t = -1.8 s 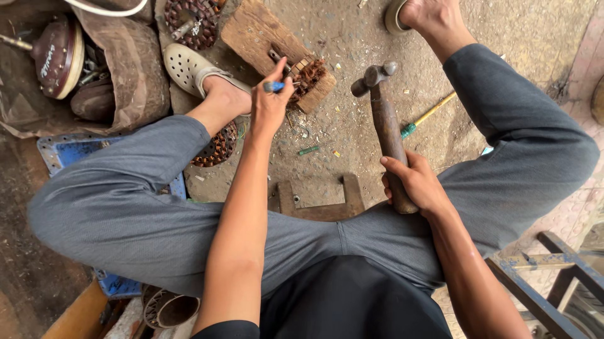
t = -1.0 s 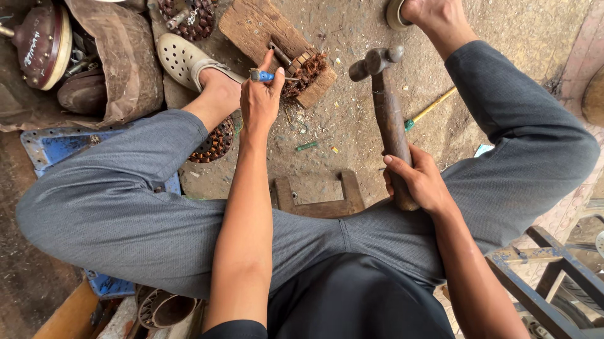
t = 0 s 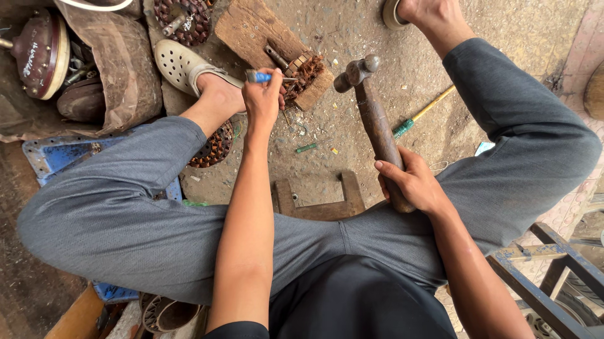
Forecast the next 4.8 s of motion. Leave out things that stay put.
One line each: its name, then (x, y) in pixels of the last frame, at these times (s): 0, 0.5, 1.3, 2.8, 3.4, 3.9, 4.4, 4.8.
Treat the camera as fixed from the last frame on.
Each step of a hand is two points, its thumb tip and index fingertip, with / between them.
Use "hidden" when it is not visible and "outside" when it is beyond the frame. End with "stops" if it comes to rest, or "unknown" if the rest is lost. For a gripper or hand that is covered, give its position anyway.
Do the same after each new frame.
ball-peen hammer: (376, 122) (357, 125) (341, 113) (347, 98) (346, 102) (381, 69) (370, 87) (370, 87)
blue-handled chisel: (268, 77) (281, 85) hidden (300, 81) (288, 77) (230, 82) (331, 134) (341, 99)
left hand: (278, 67)/(284, 75) (291, 73)/(278, 51) (308, 80)/(299, 54) (306, 78)/(294, 59) (300, 75)/(292, 64) (235, 64)/(245, 66) (328, 141)/(318, 136) (276, 99)/(270, 95)
right hand: (376, 162)/(382, 166) (365, 169)/(379, 161) (366, 154)/(382, 135) (364, 141)/(380, 124) (366, 140)/(383, 137) (375, 93)/(394, 93) (327, 143)/(326, 134) (349, 106)/(350, 99)

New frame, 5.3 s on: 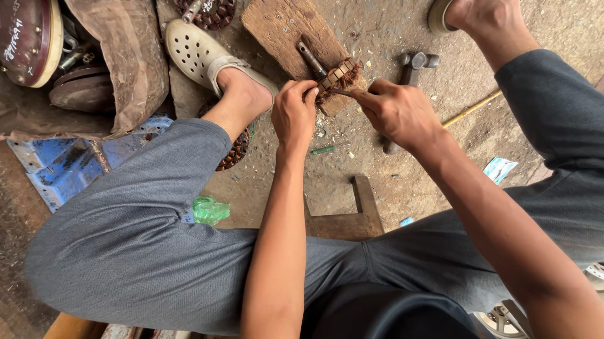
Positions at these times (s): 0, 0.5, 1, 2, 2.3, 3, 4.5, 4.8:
blue-handled chisel: (353, 94) hidden hidden (353, 98) (350, 93) (332, 95) (349, 113) (342, 115)
left hand: (315, 89)/(312, 84) (317, 89)/(312, 83) (316, 89)/(310, 82) (316, 84)/(307, 68) (316, 84)/(307, 70) (315, 82)/(307, 70) (312, 92)/(301, 61) (314, 90)/(310, 54)
right hand: (361, 102)/(350, 93) (337, 102)/(346, 116) (329, 104)/(323, 115) (359, 105)/(354, 90) (353, 99)/(350, 88) (331, 108)/(338, 104) (351, 123)/(352, 112) (344, 125)/(347, 112)

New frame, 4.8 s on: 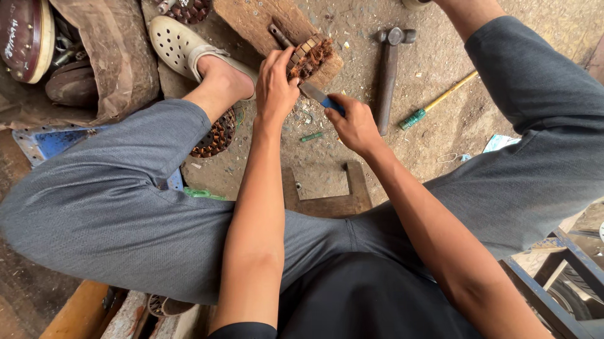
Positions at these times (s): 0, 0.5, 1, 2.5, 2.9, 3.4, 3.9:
blue-handled chisel: (324, 100) (341, 80) (423, 126) (409, 117) (410, 115) (423, 111) (415, 116)
fan stator with frayed copper windings: (309, 57) (313, 58) (307, 57) (336, 46) (371, 46) (380, 45) (327, 44)
left hand: (297, 78)/(290, 44) (296, 75)/(293, 42) (294, 69)/(289, 47) (323, 70)/(310, 35) (343, 79)/(322, 36) (351, 82)/(327, 46) (319, 66)/(301, 32)
right hand: (326, 110)/(329, 97) (345, 88)/(347, 77) (426, 137)/(426, 121) (410, 130)/(414, 113) (414, 130)/(417, 110) (426, 126)/(429, 106) (413, 130)/(422, 106)

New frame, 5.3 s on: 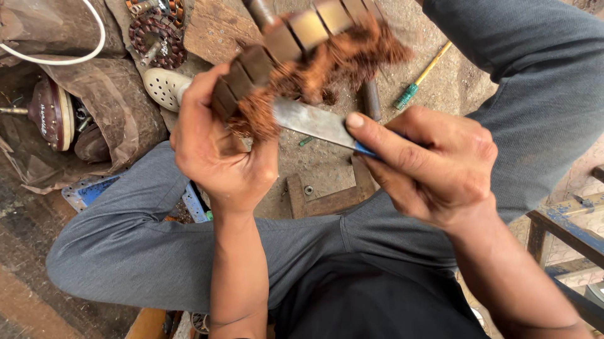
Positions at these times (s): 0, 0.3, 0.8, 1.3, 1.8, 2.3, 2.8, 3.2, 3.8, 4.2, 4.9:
blue-handled chisel: (347, 136) (326, 124) (380, 124) (369, 153) (381, 161) (368, 164) (385, 137) (369, 133) (343, 94) (338, 96) (326, 106)
fan stator with frayed copper windings: (307, 61) (292, 48) (345, 56) (343, 57) (346, 65) (342, 63) (315, 64) (292, 70) (287, 73) (278, 76) (285, 76)
left hand: (277, 113)/(232, 74) (276, 105)/(225, 72) (319, 110)/(289, 78) (307, 124)/(272, 85) (311, 126)/(264, 82) (306, 128)/(260, 84) (304, 113)/(257, 69) (286, 101)/(253, 57) (278, 84)/(265, 62) (270, 91)/(257, 74) (274, 88)/(260, 69)
right hand: (357, 148)/(351, 117) (351, 137)/(337, 102) (398, 134)/(389, 98) (390, 161)/(383, 130) (401, 168)/(399, 137) (383, 165)/(378, 140) (399, 141)/(396, 115) (382, 141)/(383, 115) (353, 106)/(349, 82) (345, 108)/(343, 87) (331, 116)/(328, 97)

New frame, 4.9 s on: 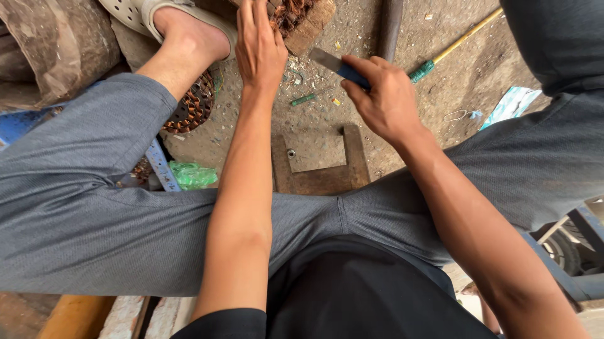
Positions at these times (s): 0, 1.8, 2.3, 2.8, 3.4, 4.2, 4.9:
ball-peen hammer: (391, 24) (391, 24) (391, 24) (391, 24) (378, 30) (378, 25) (358, 71)
blue-handled chisel: (342, 69) (305, 28) hidden hidden (286, 36) (290, 21) (299, 12)
fan stator with frayed copper windings: (291, 11) hidden outside outside outside stops
right hand: (346, 83)/(347, 58) (306, 38)/(306, 15) (294, 31)/(293, 21) (275, 14)/outside outside (382, 57)/(382, 75) (373, 121)/(386, 98)

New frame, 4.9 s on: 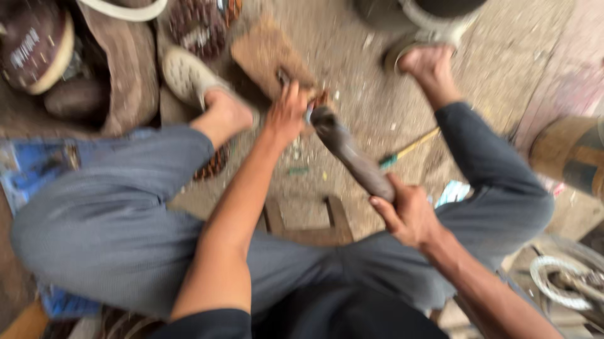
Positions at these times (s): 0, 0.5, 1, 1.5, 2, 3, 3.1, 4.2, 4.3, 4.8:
ball-peen hammer: (354, 158) (351, 147) (347, 149) (365, 162) (358, 171) (401, 154) (410, 162) (361, 156) (341, 150) (350, 138)
blue-handled chisel: (309, 114) (309, 114) (309, 114) (309, 113) (308, 114) (303, 107) (300, 108) (300, 105) (302, 105) (312, 106)
left hand: (302, 110)/(308, 94) (303, 114)/(312, 96) (304, 109)/(314, 93) (312, 105)/(307, 97) (307, 110)/(303, 102) (313, 108)/(302, 97) (308, 114)/(296, 102) (301, 106)/(299, 91) (309, 106)/(305, 100) (313, 99)/(308, 92)
right hand: (368, 192)/(375, 178) (370, 182)/(384, 175) (368, 182)/(383, 180) (384, 200)/(394, 199) (362, 191)/(370, 179) (401, 195)/(401, 196) (411, 200)/(405, 207) (359, 197)/(367, 176) (342, 180)/(357, 166) (358, 169)/(369, 166)

